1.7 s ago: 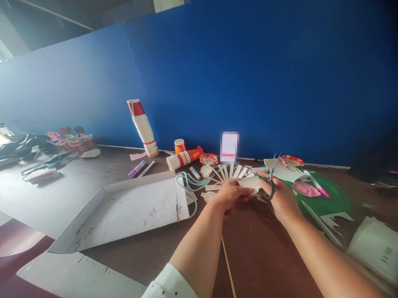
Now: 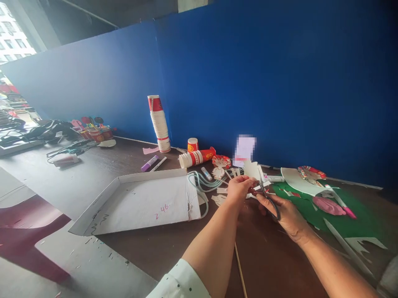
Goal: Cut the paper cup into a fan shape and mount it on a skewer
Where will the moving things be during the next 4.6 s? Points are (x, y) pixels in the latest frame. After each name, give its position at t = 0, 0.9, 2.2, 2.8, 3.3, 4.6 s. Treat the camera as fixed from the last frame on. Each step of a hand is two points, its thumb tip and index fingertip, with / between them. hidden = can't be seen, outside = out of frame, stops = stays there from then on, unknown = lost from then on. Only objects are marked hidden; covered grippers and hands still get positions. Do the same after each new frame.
white cut paper cup piece: (252, 172) (253, 173) (252, 171) (242, 171) (250, 171) (253, 173)
left hand: (259, 176)/(252, 182) (260, 176)/(254, 183) (257, 176)/(250, 180) (249, 172)/(243, 176) (258, 177)/(250, 182) (259, 178)/(251, 184)
right hand: (257, 195)/(263, 210) (257, 194)/(261, 209) (259, 199)/(254, 194) (258, 198)/(253, 194) (258, 198)/(252, 195) (259, 197)/(254, 198)

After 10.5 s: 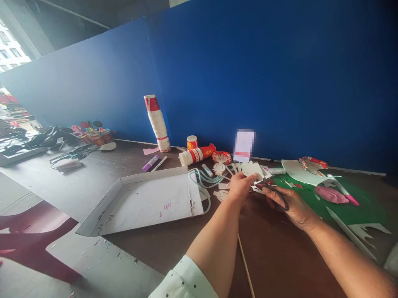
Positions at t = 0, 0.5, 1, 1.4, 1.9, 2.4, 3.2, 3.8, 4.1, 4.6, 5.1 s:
right hand: (263, 188)/(256, 190) (264, 188)/(257, 190) (267, 189)/(264, 199) (266, 189)/(257, 189) (264, 186)/(269, 201) (266, 185)/(271, 202) (264, 186)/(273, 203) (263, 187)/(273, 204) (262, 190)/(264, 200) (263, 187)/(267, 203) (260, 189)/(269, 205)

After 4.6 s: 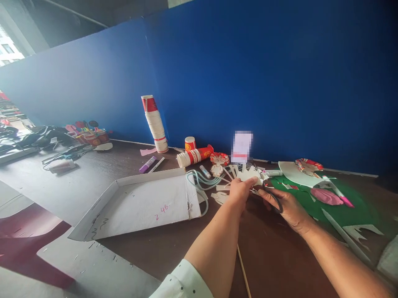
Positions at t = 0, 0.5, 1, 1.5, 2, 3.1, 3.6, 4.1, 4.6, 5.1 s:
right hand: (260, 189)/(264, 204) (258, 191)/(266, 207) (257, 191)/(256, 199) (257, 191)/(264, 207) (257, 191)/(266, 207) (258, 193)/(255, 194) (258, 192)/(255, 194) (257, 192)/(254, 192) (254, 193)/(255, 198) (256, 193)/(261, 204)

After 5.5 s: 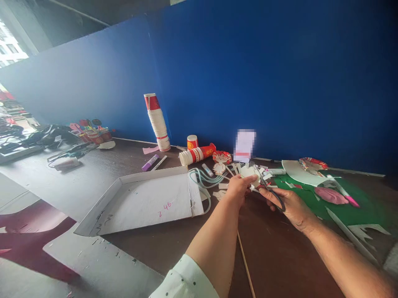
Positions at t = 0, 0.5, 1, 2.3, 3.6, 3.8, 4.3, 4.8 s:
black-handled scissors: (267, 187) (267, 187) (267, 190) (270, 185) (273, 183) (273, 183) (291, 185) (282, 181)
white cut paper cup piece: (250, 174) (250, 174) (249, 175) (249, 174) (252, 169) (252, 168) (260, 175) (265, 181)
left hand: (261, 173)/(252, 178) (260, 174)/(251, 178) (257, 174)/(251, 176) (256, 171)/(250, 174) (251, 170)/(244, 173) (249, 169)/(243, 172) (258, 175)/(252, 177) (270, 182)/(264, 180)
right hand: (260, 190)/(263, 201) (259, 189)/(257, 194) (258, 191)/(261, 200) (262, 187)/(264, 197) (263, 186)/(260, 187) (264, 186)/(261, 187) (278, 180)/(273, 176) (268, 185)/(266, 179)

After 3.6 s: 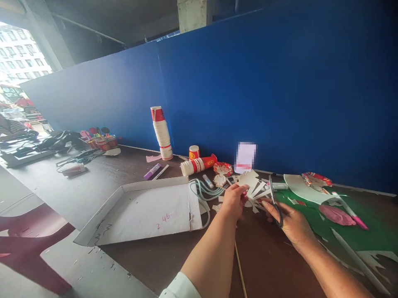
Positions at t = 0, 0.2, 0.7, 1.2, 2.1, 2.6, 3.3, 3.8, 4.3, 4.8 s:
black-handled scissors: (273, 199) (273, 199) (292, 202) (282, 198) (276, 198) (268, 200) (265, 200) (280, 197) (273, 200) (269, 204)
white cut paper cup piece: (252, 184) (252, 183) (260, 190) (265, 197) (255, 185) (254, 184) (249, 185) (260, 189) (255, 189) (253, 189)
left hand: (251, 185)/(244, 187) (249, 184)/(243, 186) (258, 190)/(252, 191) (270, 198)/(264, 196) (260, 189)/(252, 192) (259, 188)/(251, 189) (259, 188)/(253, 185) (270, 197)/(265, 194) (263, 191)/(260, 191) (260, 188)/(256, 189)
right hand: (263, 202)/(260, 203) (264, 202)/(261, 203) (278, 196)/(274, 192) (268, 201)/(266, 194) (264, 201)/(262, 199) (260, 205)/(258, 207) (257, 204)/(256, 205) (266, 199)/(265, 191) (262, 200)/(262, 206) (258, 204)/(261, 216)

